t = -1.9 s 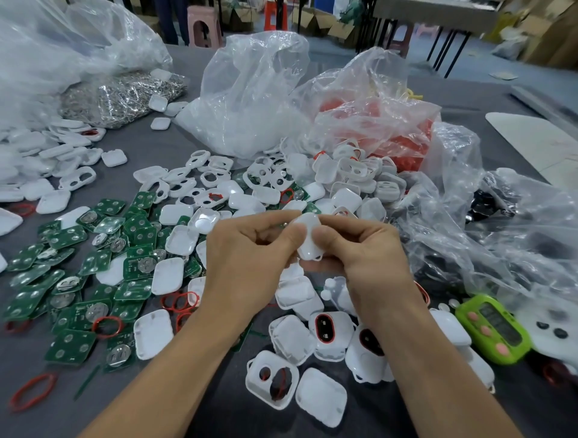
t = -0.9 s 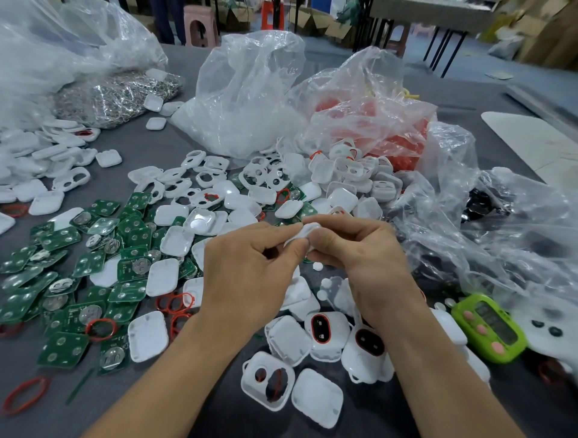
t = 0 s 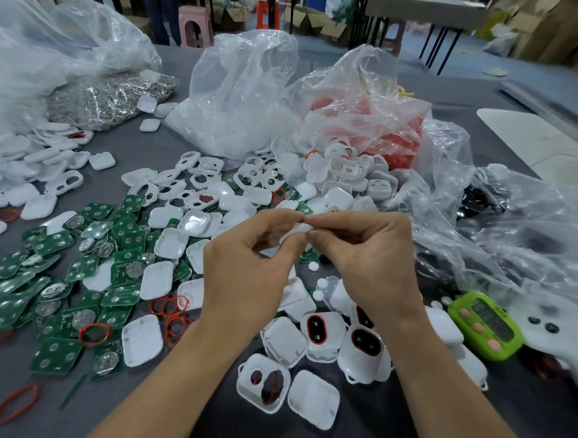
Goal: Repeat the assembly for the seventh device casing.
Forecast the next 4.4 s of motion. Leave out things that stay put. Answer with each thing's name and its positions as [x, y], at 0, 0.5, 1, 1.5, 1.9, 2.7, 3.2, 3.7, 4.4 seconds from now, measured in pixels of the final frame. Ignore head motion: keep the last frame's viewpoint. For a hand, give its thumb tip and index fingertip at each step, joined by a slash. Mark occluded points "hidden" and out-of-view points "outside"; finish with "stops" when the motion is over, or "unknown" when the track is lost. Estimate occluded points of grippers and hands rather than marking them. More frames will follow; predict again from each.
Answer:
assembled white device casing with red-rimmed black face: [296, 233] [295, 244] [304, 237] [300, 234] [295, 233] [318, 241] [308, 247] [303, 250] [303, 244]
left hand: [303, 232]/[306, 214] [298, 236]/[299, 229] [300, 241]/[294, 229] [304, 236]/[298, 231] [299, 231]/[287, 236] [303, 242]/[314, 217] [304, 245]/[312, 224] [299, 245]/[307, 226] [299, 243]/[307, 223]
right hand: [307, 233]/[306, 216] [298, 239]/[297, 227] [313, 236]/[316, 221] [303, 243]/[309, 225] [301, 233]/[301, 218] [317, 245]/[296, 214] [310, 260]/[286, 211] [304, 264]/[282, 210] [303, 253]/[286, 209]

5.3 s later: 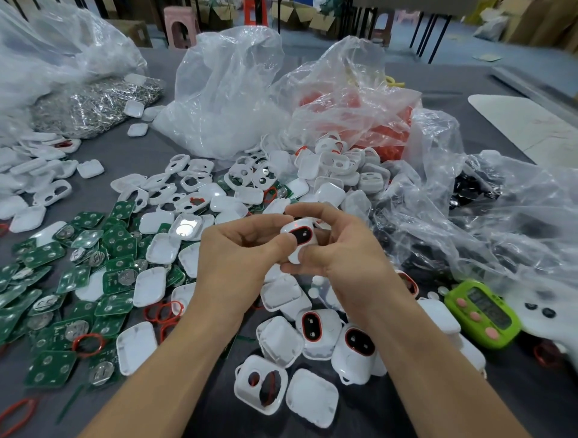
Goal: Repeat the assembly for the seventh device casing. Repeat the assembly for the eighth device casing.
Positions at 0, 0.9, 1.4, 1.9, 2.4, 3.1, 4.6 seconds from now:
assembled white device casing with red-rimmed black face: [300, 239] [296, 240] [343, 271] [373, 343] stops
left hand: [292, 238]/[292, 220] [292, 250]/[300, 220] [317, 272]/[322, 243] [248, 232]/[219, 173] [245, 224]/[230, 200] [234, 214]/[226, 186] [268, 207]/[256, 203]
right hand: [302, 261]/[286, 219] [307, 250]/[280, 210] [343, 280]/[336, 255] [412, 339]/[341, 284] [283, 199]/[260, 189] [283, 167]/[263, 162] [311, 224]/[304, 227]

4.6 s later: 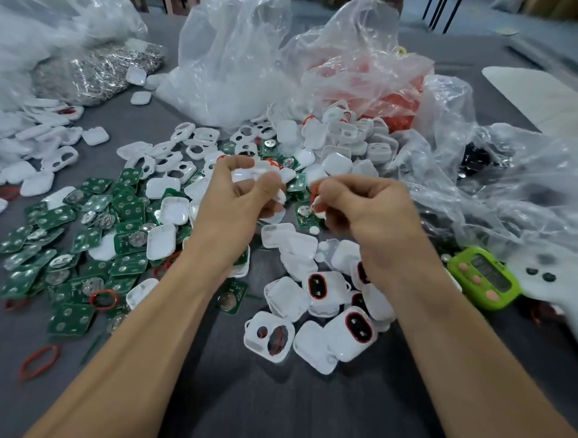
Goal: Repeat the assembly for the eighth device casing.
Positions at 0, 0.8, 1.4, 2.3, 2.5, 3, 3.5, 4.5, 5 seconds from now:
white front shell with oval and round holes: [257, 178] [303, 200] [305, 218] [320, 213] [320, 211] [310, 209] [314, 210] [302, 219] [299, 215]
red oval ring: [314, 200] [319, 207] [316, 210] [326, 202] [326, 201] [314, 205] [318, 206] [306, 219] [303, 213]
left hand: [276, 170]/[264, 167] [314, 209]/[315, 197] [307, 195]/[322, 194] [319, 200]/[330, 186] [320, 203]/[330, 186] [311, 209]/[329, 211] [317, 215]/[313, 209] [318, 243]/[311, 229] [313, 227]/[316, 193]
right hand: [320, 188]/[313, 190] [323, 204]/[322, 204] [316, 208]/[314, 208] [332, 202]/[327, 208] [335, 199]/[330, 207] [328, 200]/[328, 209] [321, 211]/[326, 197] [309, 219]/[309, 219] [310, 216]/[297, 202]

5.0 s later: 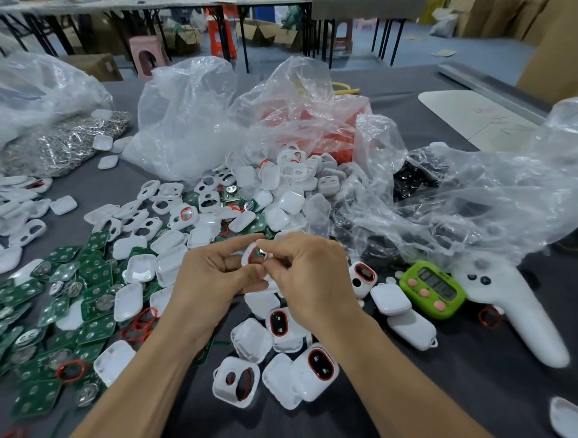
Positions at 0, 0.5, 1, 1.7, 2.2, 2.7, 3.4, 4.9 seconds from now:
white front shell with oval and round holes: [255, 257] [252, 261] [245, 262] [258, 260] [258, 254] [258, 244] [263, 256] [256, 250]
red oval ring: [257, 255] [254, 259] [248, 260] [259, 260] [259, 251] [258, 240] [265, 249] [256, 240]
left hand: [267, 267]/[267, 235] [261, 278]/[270, 242] [258, 281]/[270, 246] [264, 279]/[277, 243] [257, 247]/[267, 237] [259, 236]/[251, 227] [271, 249]/[278, 251] [262, 239]/[268, 225]
right hand: [266, 256]/[252, 245] [260, 259]/[258, 241] [258, 262]/[254, 248] [265, 261]/[272, 254] [258, 265]/[259, 241] [263, 241]/[252, 239] [400, 186]/[398, 192] [299, 230]/[289, 217]

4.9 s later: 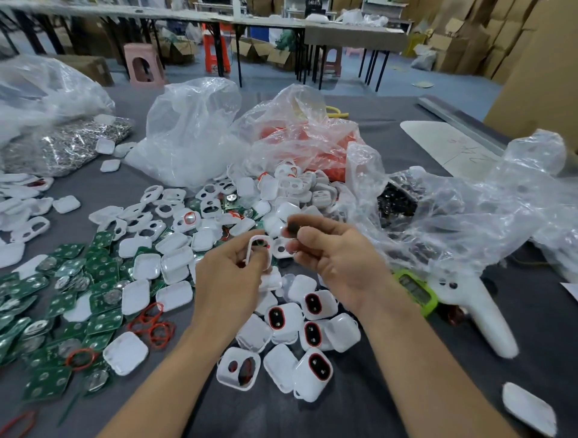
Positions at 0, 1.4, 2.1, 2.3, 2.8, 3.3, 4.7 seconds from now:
white front shell with oval and round holes: [258, 252] [273, 253] [271, 255] [315, 249] [324, 247] [274, 262] [219, 245]
red oval ring: [259, 243] hidden hidden [310, 236] [318, 236] hidden hidden
black oval lens insert: [293, 229] [272, 249] [283, 244] [310, 236] [318, 236] [272, 253] hidden
left hand: [264, 242]/[270, 230] [272, 254]/[283, 264] [275, 248]/[272, 231] [314, 272]/[303, 231] [298, 260]/[289, 227] [271, 255]/[283, 246] [225, 237]/[230, 230]
right hand: [298, 236]/[289, 224] [277, 242]/[278, 243] [284, 244]/[276, 239] [302, 236]/[291, 233] [307, 235]/[300, 229] [277, 250]/[276, 244] [297, 257]/[291, 258]

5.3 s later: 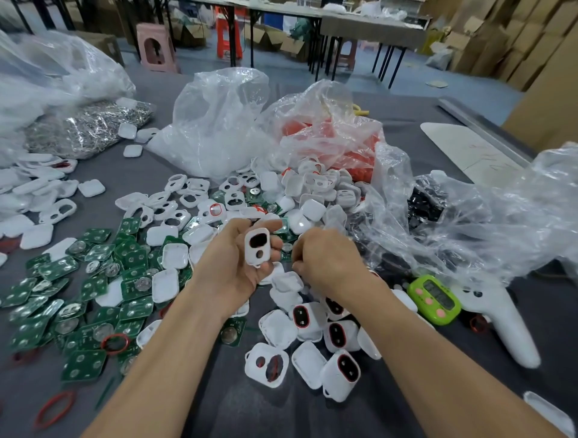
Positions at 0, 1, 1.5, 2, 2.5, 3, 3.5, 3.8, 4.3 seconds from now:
white front shell with oval and round holes: [257, 247] [297, 253] [297, 249] [286, 247] [291, 251] [296, 253] [299, 256] stops
black oval lens insert: [258, 240] [290, 250] [291, 246] [279, 246] [284, 251] [289, 253] [293, 255] stops
small white round button: hidden [320, 241] [314, 243] [309, 246] [327, 242] [312, 247] [308, 252] hidden hidden
left hand: [259, 229]/[282, 226] [310, 274]/[299, 246] [310, 266]/[299, 240] [296, 269]/[290, 238] [301, 270]/[292, 240] [308, 269]/[296, 244] [312, 271]/[298, 245] [309, 275]/[300, 250] [315, 269]/[301, 246]
right hand: [298, 261]/[297, 257] [318, 238]/[323, 232] [330, 231]/[331, 231] [312, 248]/[311, 247] [329, 240]/[331, 234] [310, 247]/[311, 245] [308, 249]/[309, 247] [306, 251]/[308, 256] [306, 251]/[321, 250]

